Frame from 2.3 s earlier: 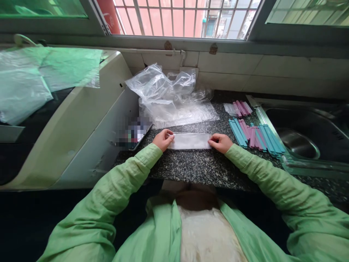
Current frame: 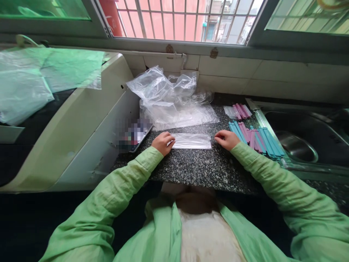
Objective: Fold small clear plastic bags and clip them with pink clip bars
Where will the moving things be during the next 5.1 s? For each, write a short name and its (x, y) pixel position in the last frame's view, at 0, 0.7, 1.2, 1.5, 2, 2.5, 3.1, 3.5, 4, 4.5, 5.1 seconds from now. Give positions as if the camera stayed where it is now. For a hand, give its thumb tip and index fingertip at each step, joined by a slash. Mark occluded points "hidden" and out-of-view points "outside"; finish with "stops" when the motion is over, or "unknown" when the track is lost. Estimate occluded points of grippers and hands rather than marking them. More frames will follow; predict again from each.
small clear plastic bag: (191, 141) (195, 140) (195, 140) (196, 144) (192, 156) (192, 158) (201, 140) (209, 130) (208, 130) (204, 151) (203, 149)
left hand: (175, 141)/(175, 142) (191, 142)/(191, 138) (200, 131)/(198, 132) (200, 128)/(193, 131) (199, 130)/(193, 132) (198, 131)/(198, 134) (201, 143)/(195, 145) (197, 134)/(193, 139) (195, 133)/(191, 137) (197, 145)/(191, 149) (197, 144)/(192, 147)
right hand: (214, 138)/(213, 139) (207, 135)/(207, 136) (208, 125)/(209, 123) (210, 125)/(209, 128) (201, 137)/(204, 137) (205, 139)/(206, 140) (216, 125)/(218, 126) (227, 120)/(229, 121) (226, 121)/(226, 121) (198, 145)/(195, 140) (203, 140)/(206, 142)

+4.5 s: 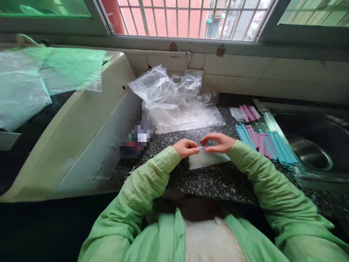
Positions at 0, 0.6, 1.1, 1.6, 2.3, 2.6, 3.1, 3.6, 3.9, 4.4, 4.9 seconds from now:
small clear plastic bag: (209, 157) (209, 156) (207, 157) (206, 159) (209, 155) (208, 153) (206, 154) (208, 150) (208, 149) (210, 162) (208, 162)
left hand: (203, 152)/(195, 155) (203, 150)/(197, 152) (203, 151)/(200, 148) (206, 151)/(199, 153) (203, 148)/(196, 151) (201, 149)/(198, 146) (202, 149)/(200, 150) (202, 147)/(198, 148) (201, 146)/(197, 147) (205, 164)/(202, 160) (209, 158)/(202, 158)
right hand: (204, 150)/(200, 144) (209, 146)/(211, 148) (208, 148)/(210, 150) (207, 148)/(208, 151) (214, 145)/(217, 147) (214, 144)/(216, 147) (211, 144)/(213, 147) (215, 143)/(216, 143) (217, 142)/(220, 144) (217, 151)/(220, 152) (212, 151)/(215, 152)

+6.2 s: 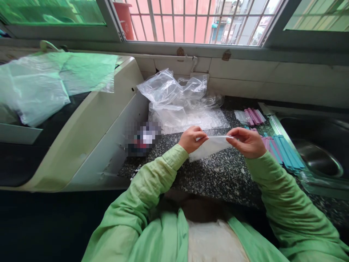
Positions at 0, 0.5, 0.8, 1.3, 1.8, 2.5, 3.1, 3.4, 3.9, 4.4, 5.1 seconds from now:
small clear plastic bag: (211, 146) (210, 147) (207, 152) (207, 151) (208, 146) (209, 147) (205, 150) (204, 150) (204, 148) stops
left hand: (209, 137)/(206, 139) (203, 149)/(202, 149) (208, 157)/(207, 147) (211, 157)/(207, 158) (207, 147)/(203, 150) (208, 150)/(206, 146) (207, 148)/(202, 152) (206, 145)/(199, 149) (204, 143)/(197, 147) (203, 142)/(197, 146) (204, 144)/(204, 141)
right hand: (225, 138)/(227, 138) (218, 145)/(219, 146) (212, 148)/(213, 149) (210, 148)/(212, 150) (213, 145)/(214, 146) (215, 145)/(217, 148) (211, 148)/(213, 151) (211, 148)/(213, 148) (214, 146)/(215, 149) (213, 144)/(215, 147) (216, 142)/(218, 146)

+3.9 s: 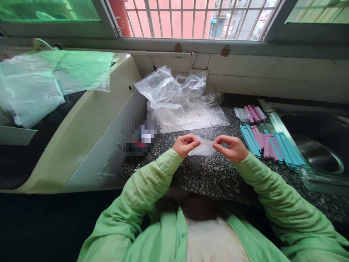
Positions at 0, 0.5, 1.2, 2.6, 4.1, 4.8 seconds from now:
small clear plastic bag: (203, 147) (203, 146) (204, 145) (199, 140) (202, 145) (200, 145)
pink hinged clip bar: hidden hidden hidden (266, 143) (205, 140) (205, 140)
left hand: (203, 142)/(196, 146) (202, 140)/(196, 144) (203, 142)/(203, 139) (199, 139)/(196, 141) (203, 144)/(199, 146) (203, 141)/(201, 143)
right hand: (213, 144)/(214, 148) (213, 143)/(215, 146) (216, 141)/(217, 144) (262, 148)/(267, 153) (211, 147)/(212, 146) (211, 145)/(212, 145)

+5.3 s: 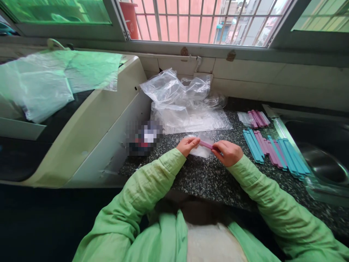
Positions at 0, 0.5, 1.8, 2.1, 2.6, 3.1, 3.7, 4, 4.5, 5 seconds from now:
small clear plastic bag: (202, 148) (201, 150) (201, 151) (201, 151) (201, 151) (200, 150) (198, 146) (197, 145) (195, 144) (194, 143)
pink hinged clip bar: (207, 145) (206, 145) (206, 148) (207, 148) (207, 146) (211, 145) (218, 146) (221, 145) (222, 143) (222, 141)
left hand: (203, 139)/(201, 146) (201, 137)/(201, 147) (200, 137)/(198, 146) (201, 136)/(197, 145) (201, 135)/(196, 145) (200, 133)/(196, 144) (197, 130)/(194, 141) (195, 129)/(191, 140) (191, 129)/(188, 138) (190, 127)/(187, 136)
right hand: (212, 149)/(212, 148) (209, 150)/(212, 150) (209, 151)/(210, 152) (209, 151)/(211, 152) (210, 150)/(212, 150) (215, 149)/(216, 146) (220, 147)/(224, 146) (223, 146)/(227, 146) (229, 143)/(230, 144) (229, 141)/(229, 140)

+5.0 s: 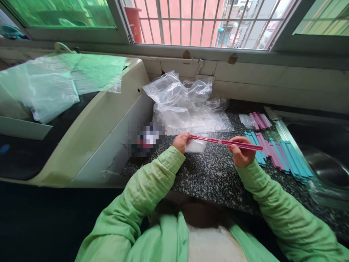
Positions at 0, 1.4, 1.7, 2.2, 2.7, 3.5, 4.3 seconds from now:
small clear plastic bag: (196, 145) hidden (198, 147) (200, 141) (203, 144) (202, 145) (200, 148)
pink hinged clip bar: (224, 143) (223, 146) (222, 146) (233, 139) (220, 141) (218, 145) (215, 147)
right hand: (231, 143)/(231, 142) (218, 148)/(220, 146) (219, 147)/(219, 146) (228, 141)/(229, 139) (218, 143)/(219, 141) (216, 146)/(217, 144) (213, 149)/(214, 148)

